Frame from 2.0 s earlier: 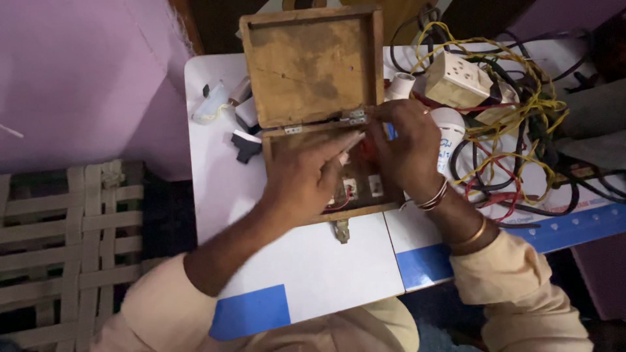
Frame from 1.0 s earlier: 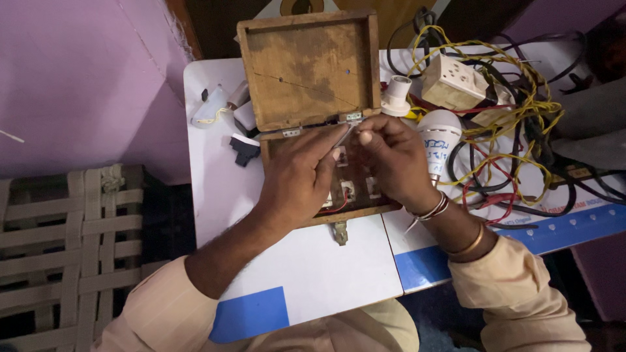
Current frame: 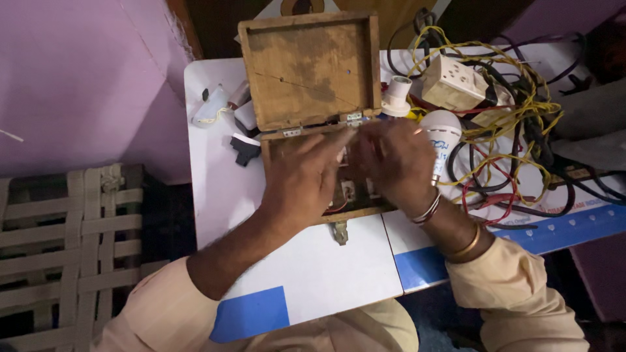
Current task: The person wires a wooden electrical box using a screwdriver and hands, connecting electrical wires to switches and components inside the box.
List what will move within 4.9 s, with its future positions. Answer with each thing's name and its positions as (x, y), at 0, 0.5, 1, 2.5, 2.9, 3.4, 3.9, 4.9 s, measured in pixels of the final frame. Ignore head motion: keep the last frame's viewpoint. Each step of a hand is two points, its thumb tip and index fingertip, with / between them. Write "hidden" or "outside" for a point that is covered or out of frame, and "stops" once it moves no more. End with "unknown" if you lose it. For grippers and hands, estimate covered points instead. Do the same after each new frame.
red-handled screwdriver: (338, 141) (333, 135) (345, 145) (313, 120) (307, 118) (310, 119) (309, 121) (392, 98)
left hand: (334, 160)/(349, 127) (323, 152)/(340, 114) (338, 160)/(350, 125) (308, 133)/(311, 101) (302, 132)/(305, 98) (301, 137)/(307, 100) (303, 137)/(306, 96) (305, 168)/(312, 161)
right hand: (363, 136)/(366, 129) (391, 127)/(380, 126) (363, 144)/(368, 137) (321, 170)/(323, 153) (309, 156)/(318, 153) (318, 154)/(322, 146) (342, 138)/(337, 113) (361, 144)/(358, 136)

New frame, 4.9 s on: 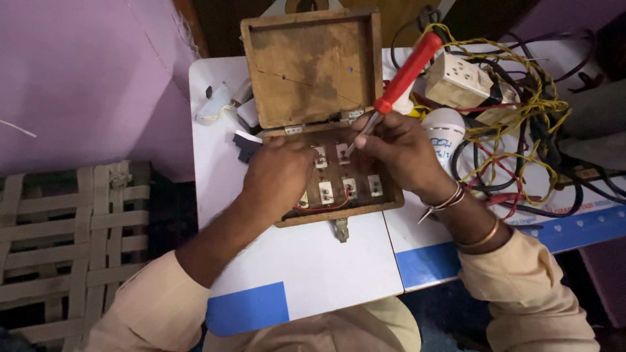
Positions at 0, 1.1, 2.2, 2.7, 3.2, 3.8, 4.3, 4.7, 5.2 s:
red-handled screwdriver: (393, 94) (402, 144) (405, 139) (401, 146) (361, 144) (352, 134) (325, 148) (324, 133) (318, 168)
short red wire piece: hidden (319, 149) (322, 131) hidden hidden hidden hidden (356, 147) (352, 153)
left hand: (306, 164)/(314, 158) (317, 155)/(309, 145) (313, 132)/(321, 125) (333, 142)/(338, 132) (304, 120)/(302, 107) (346, 162)/(334, 124) (312, 119)/(329, 112) (330, 141)/(340, 123) (347, 152)/(350, 159)
right hand: (362, 140)/(360, 132) (413, 140)/(379, 144) (419, 133)/(385, 135) (416, 146)/(375, 142) (377, 158)/(363, 137) (353, 167)/(341, 155) (344, 176)/(334, 172) (367, 153)/(366, 144) (357, 161)/(356, 149)

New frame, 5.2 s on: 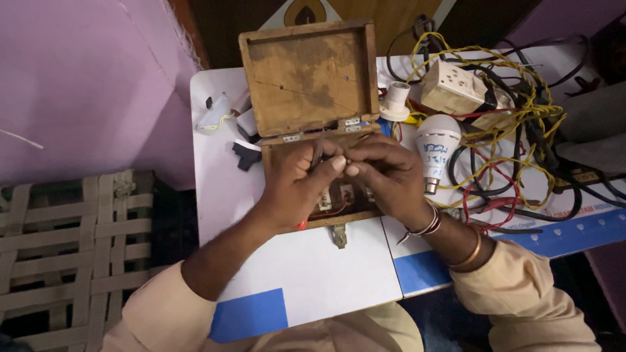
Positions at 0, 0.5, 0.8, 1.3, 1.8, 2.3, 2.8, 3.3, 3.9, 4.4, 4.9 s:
red-handled screwdriver: (313, 176) (325, 152) (334, 153) (321, 193) (340, 160) (341, 169) (331, 168) (334, 164) (332, 163) stops
short red wire piece: (346, 161) (361, 155) (356, 154) (355, 147) (357, 155) (364, 155) (356, 139) hidden hidden hidden hidden
left hand: (341, 160)/(345, 167) (331, 151)/(339, 133) (337, 163)/(343, 131) (336, 159)/(350, 140) (346, 166)/(345, 147) (335, 178)/(352, 147) (337, 171)/(348, 132) (338, 171)/(350, 133) (336, 168)/(347, 133) (336, 172)/(348, 135) (334, 166)/(345, 131)
right hand: (352, 169)/(351, 157) (369, 149)/(370, 143) (365, 152)/(368, 144) (366, 147)/(366, 136) (369, 152)/(365, 147) (370, 146)/(372, 141) (365, 141)/(365, 132) (359, 146)/(361, 138) (367, 124)/(367, 117) (367, 114)/(366, 106) (363, 132)/(360, 120)

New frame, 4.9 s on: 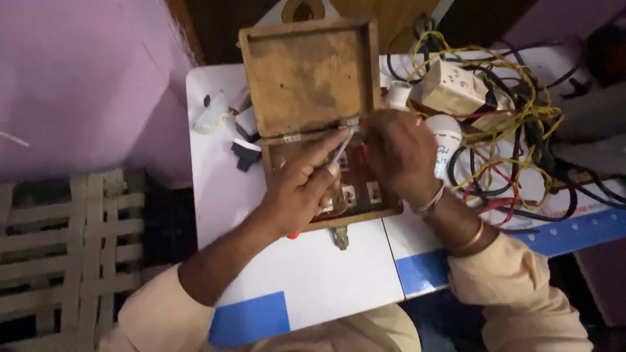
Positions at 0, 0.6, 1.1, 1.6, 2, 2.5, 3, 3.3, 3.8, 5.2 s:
red-handled screwdriver: (331, 164) (330, 167) (317, 179) (318, 179) (318, 180) (321, 179) (330, 164) (330, 164) (332, 162) (326, 159)
short red wire piece: hidden hidden hidden hidden hidden hidden (354, 134) (355, 135) (359, 149) hidden
left hand: (338, 168)/(348, 132) (335, 171)/(347, 137) (330, 167)/(336, 132) (329, 169)/(339, 134) (330, 168)/(339, 134) (330, 167)/(342, 134) (334, 169)/(345, 134) (333, 169)/(344, 138) (333, 167)/(346, 138) (329, 165)/(338, 133)
right hand: (367, 133)/(364, 122) (363, 144)/(360, 124) (358, 147)/(351, 132) (355, 140)/(358, 121) (357, 149)/(350, 138) (362, 138)/(361, 126) (364, 129)/(354, 128) (364, 132)/(356, 131) (364, 133)/(356, 132) (362, 138)/(363, 137)

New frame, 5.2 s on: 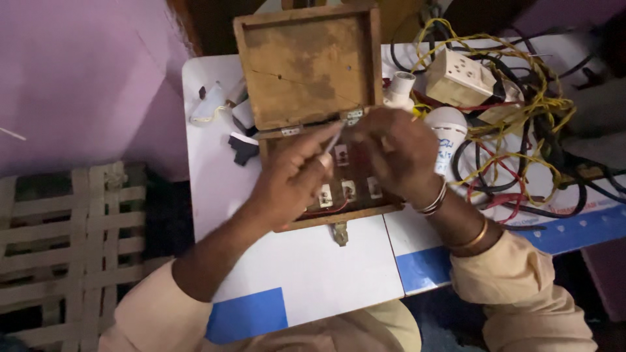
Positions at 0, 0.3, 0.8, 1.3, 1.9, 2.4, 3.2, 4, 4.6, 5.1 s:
red-handled screwdriver: (326, 153) (329, 162) (329, 162) (323, 163) (309, 153) (306, 167) (438, 121) (337, 153) (351, 137) (338, 151)
short red wire piece: hidden hidden hidden hidden (366, 133) (343, 152) hidden (320, 144) (323, 141) (318, 136)
left hand: (328, 159)/(338, 125) (335, 166)/(345, 132) (333, 164)/(343, 131) (330, 161)/(342, 128) (329, 154)/(335, 143) (342, 159)/(337, 148) (342, 164)/(339, 156) (314, 147)/(321, 142) (317, 144)/(326, 142) (315, 137)/(322, 139)
right hand: (362, 131)/(363, 130) (360, 132)/(362, 126) (356, 131)/(360, 128) (352, 145)/(348, 138) (377, 127)/(365, 131) (350, 143)/(339, 143) (507, 107)/(485, 88) (348, 152)/(341, 142) (356, 140)/(349, 117) (340, 157)/(335, 136)

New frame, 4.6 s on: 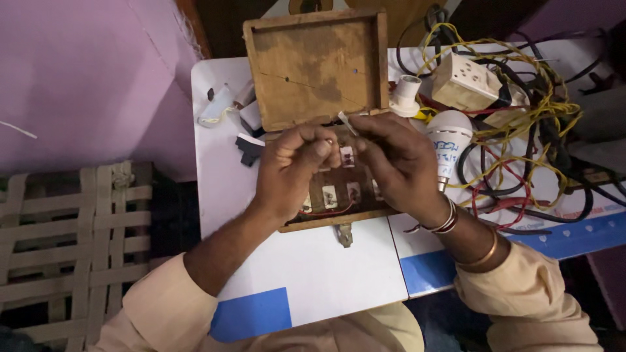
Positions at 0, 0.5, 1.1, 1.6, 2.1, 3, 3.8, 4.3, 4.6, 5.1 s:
red-handled screwdriver: (358, 139) (345, 153) (347, 157) (342, 153) (346, 160) (342, 146) (350, 161) (349, 165) (366, 180) (351, 160)
short red wire piece: (330, 143) (325, 137) hidden hidden hidden hidden hidden (322, 132) (322, 130) (326, 133)
left hand: (324, 145)/(333, 143) (322, 139)/(329, 140) (322, 136)/(324, 134) (325, 140)/(330, 143) (318, 129)/(326, 128) (329, 144)/(328, 139) (326, 143)/(328, 140) (317, 133)/(321, 133) (318, 134)/(325, 130) (325, 141)/(325, 139)
right hand: (362, 142)/(356, 120) (347, 159)/(342, 138) (346, 163)/(344, 143) (350, 164)/(344, 140) (346, 165)/(344, 146) (355, 172)/(344, 146) (350, 167)/(349, 148) (349, 172)/(344, 153) (356, 163)/(349, 143) (357, 167)/(349, 150)

